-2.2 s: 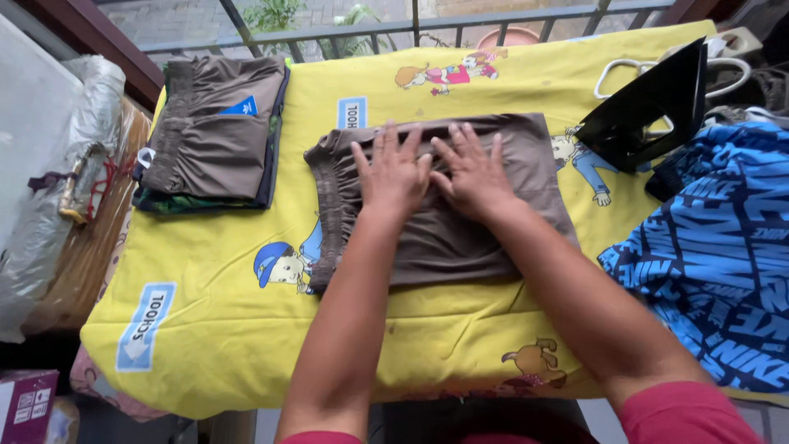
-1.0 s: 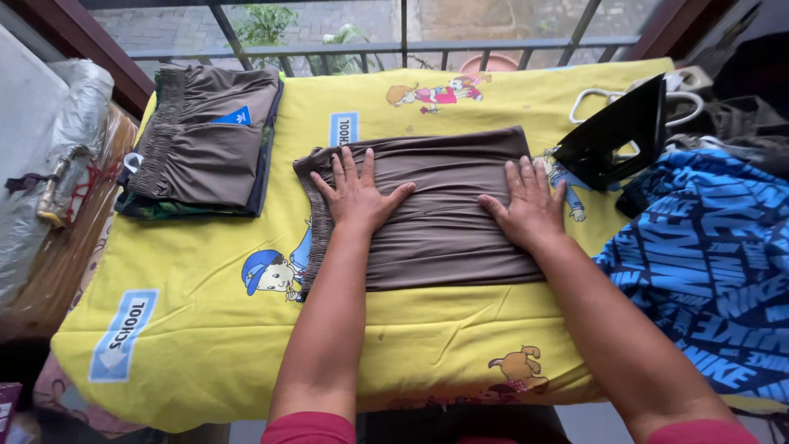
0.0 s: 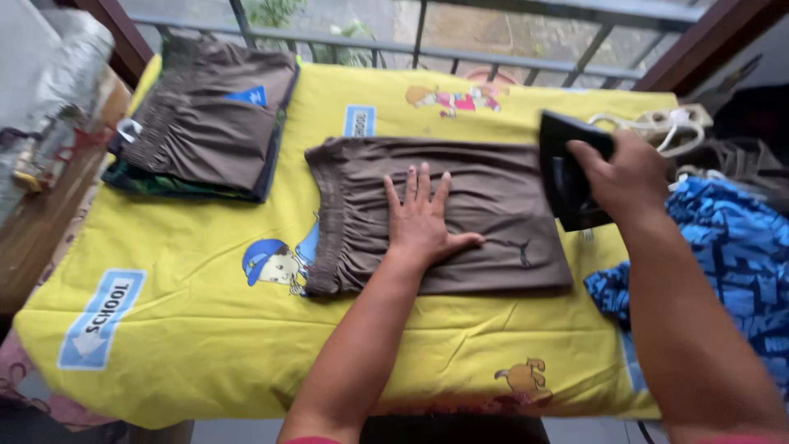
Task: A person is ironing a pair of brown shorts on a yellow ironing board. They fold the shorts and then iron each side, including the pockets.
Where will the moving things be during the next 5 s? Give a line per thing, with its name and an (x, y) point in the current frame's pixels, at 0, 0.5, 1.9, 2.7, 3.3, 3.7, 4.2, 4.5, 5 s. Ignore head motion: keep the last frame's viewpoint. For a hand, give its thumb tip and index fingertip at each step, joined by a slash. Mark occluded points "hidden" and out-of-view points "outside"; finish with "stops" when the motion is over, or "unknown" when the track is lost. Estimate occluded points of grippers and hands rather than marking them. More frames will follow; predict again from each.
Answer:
black clothes iron: (577, 170) (520, 167) (508, 250) (471, 246) (432, 265) (411, 271) (389, 276) (371, 258) (340, 263)
left hand: (485, 239)/(447, 173) (481, 244)/(444, 178) (459, 193)/(438, 166) (386, 241)/(364, 204) (350, 209)/(339, 186) (327, 212)/(332, 184) (263, 206)/(297, 181) (214, 222)/(238, 186) (228, 220)/(229, 188)
right hand: (574, 141)/(601, 154) (504, 131)/(535, 133) (490, 225)/(518, 223) (453, 232)/(469, 223) (408, 258)/(429, 241) (400, 270)/(431, 258) (374, 276)/(396, 254) (349, 248)/(385, 234) (296, 255)/(325, 233)

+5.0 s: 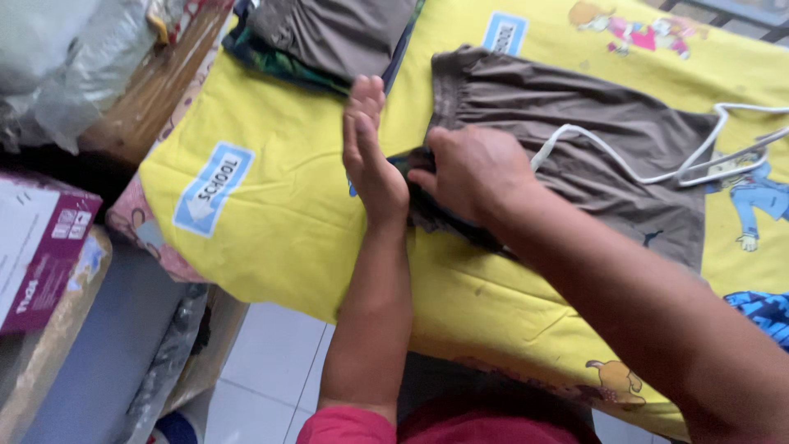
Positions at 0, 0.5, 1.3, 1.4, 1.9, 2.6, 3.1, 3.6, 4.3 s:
black clothes iron: (454, 197) (489, 157) (489, 96) (503, 101) (574, 110) (652, 141) (724, 159) (778, 177) outside
left hand: (360, 118)/(361, 83) (470, 132)/(440, 95) (496, 179)/(459, 127) (495, 181)/(459, 126) (494, 181)/(460, 124) (491, 183)/(459, 127) (491, 181)/(461, 126) (489, 180)/(458, 127) (560, 146)/(569, 102)
right hand: (410, 176)/(444, 160) (466, 126)/(500, 119) (460, 62)/(500, 55) (475, 74)/(515, 64) (548, 87)/(587, 82) (629, 104)/(674, 113) (714, 112)/(764, 127) (782, 118)/outside (686, 129)/(694, 121)

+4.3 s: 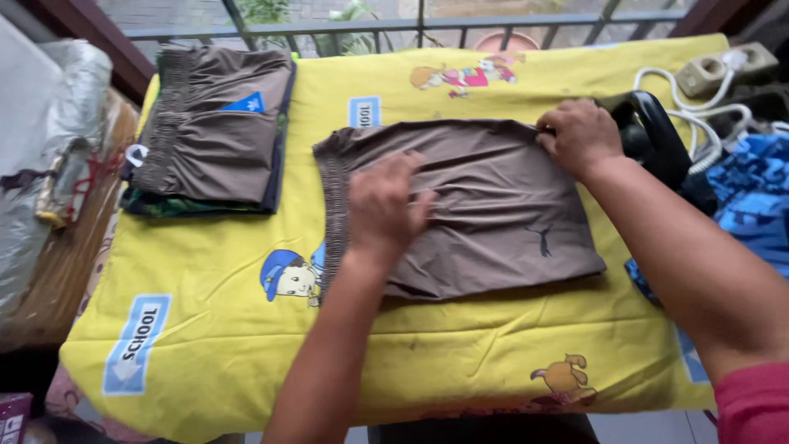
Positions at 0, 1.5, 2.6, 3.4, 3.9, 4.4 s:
black clothes iron: (644, 138) (529, 190) (485, 249) (422, 277) (497, 259) (531, 186)
left hand: (430, 196)/(419, 162) (463, 252)/(401, 213) (377, 285)/(345, 242) (328, 282)/(311, 232) (477, 269)/(459, 218) (510, 287)/(479, 227)
right hand: (539, 138)/(543, 130) (522, 168)/(538, 139) (463, 248)/(479, 237) (409, 285)/(415, 257) (467, 264)/(471, 238) (507, 163)/(541, 153)

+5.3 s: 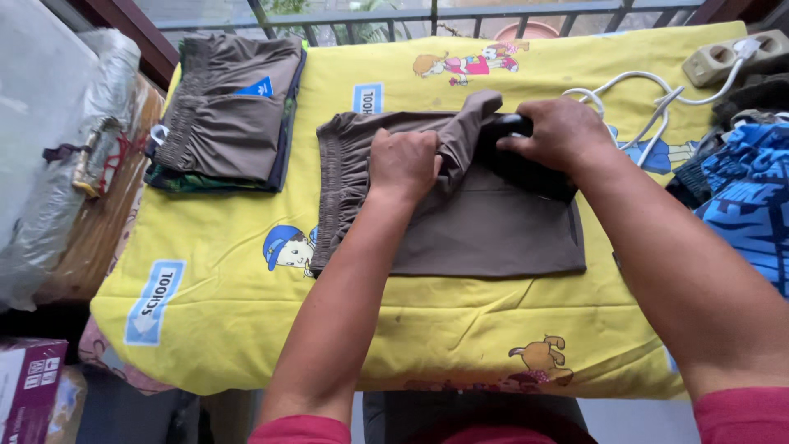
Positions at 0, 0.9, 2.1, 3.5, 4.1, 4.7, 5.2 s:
black clothes iron: (528, 154) (496, 152) (413, 141) (617, 142) (634, 101) stops
left hand: (436, 158)/(431, 150) (433, 165)/(432, 139) (426, 197)/(372, 158) (423, 185)/(375, 156) (379, 181)/(368, 161) (377, 172)/(357, 159) (416, 191)/(381, 157)
right hand: (504, 144)/(521, 128) (476, 137)/(493, 124) (386, 128)/(403, 114) (608, 100)/(640, 102) (633, 120)/(693, 96) (524, 158)/(518, 152) (447, 191)/(459, 149)

